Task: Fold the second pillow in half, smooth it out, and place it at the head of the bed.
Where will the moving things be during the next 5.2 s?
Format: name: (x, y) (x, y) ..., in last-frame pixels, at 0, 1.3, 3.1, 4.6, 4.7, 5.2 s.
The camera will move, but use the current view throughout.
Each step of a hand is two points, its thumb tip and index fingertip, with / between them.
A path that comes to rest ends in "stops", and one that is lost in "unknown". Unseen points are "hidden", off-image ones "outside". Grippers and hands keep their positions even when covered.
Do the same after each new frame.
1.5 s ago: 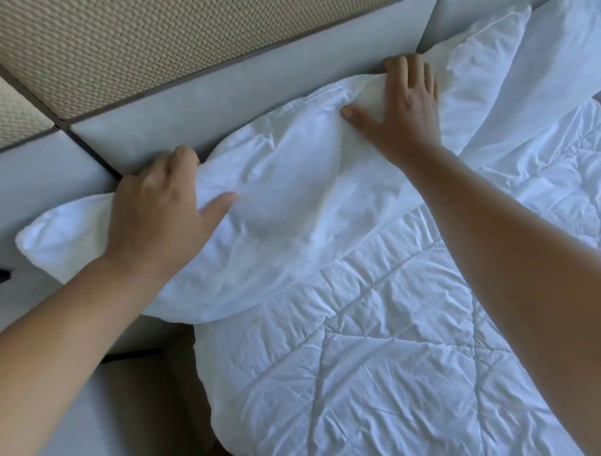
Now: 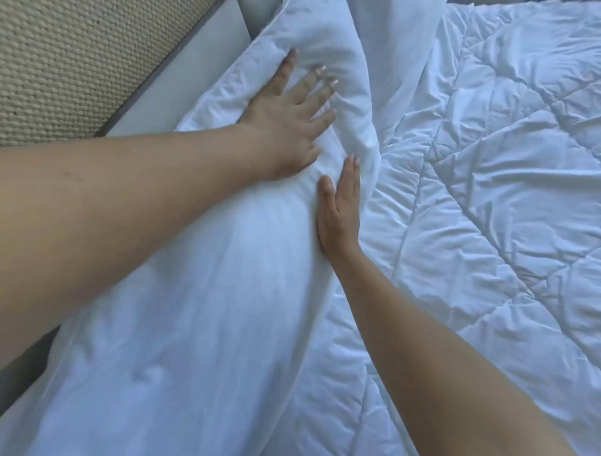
white pillow: (239, 244) (248, 240) (263, 235) (248, 254) stops
left hand: (323, 142)/(333, 99) (330, 130)/(339, 81) (212, 369)/(226, 297) unknown
right hand: (326, 176)/(349, 159) (342, 134)/(353, 137) (260, 346)/(290, 326) unknown

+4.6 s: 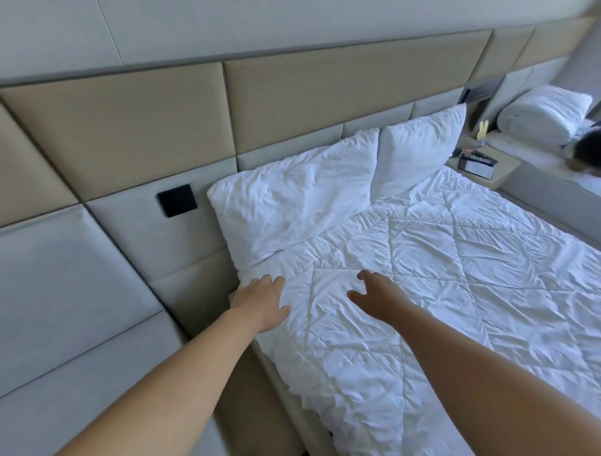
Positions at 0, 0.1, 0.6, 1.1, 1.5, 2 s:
left hand: (291, 304)/(281, 277) (288, 309)/(281, 281) (292, 303)/(284, 280) (294, 252)/(287, 239) (286, 228)/(280, 221) (295, 201)/(287, 193)
right hand: (348, 291)/(360, 275) (348, 295)/(359, 277) (346, 284)/(354, 269) (333, 262)/(342, 251) (320, 232)/(328, 224) (331, 209)/(338, 204)

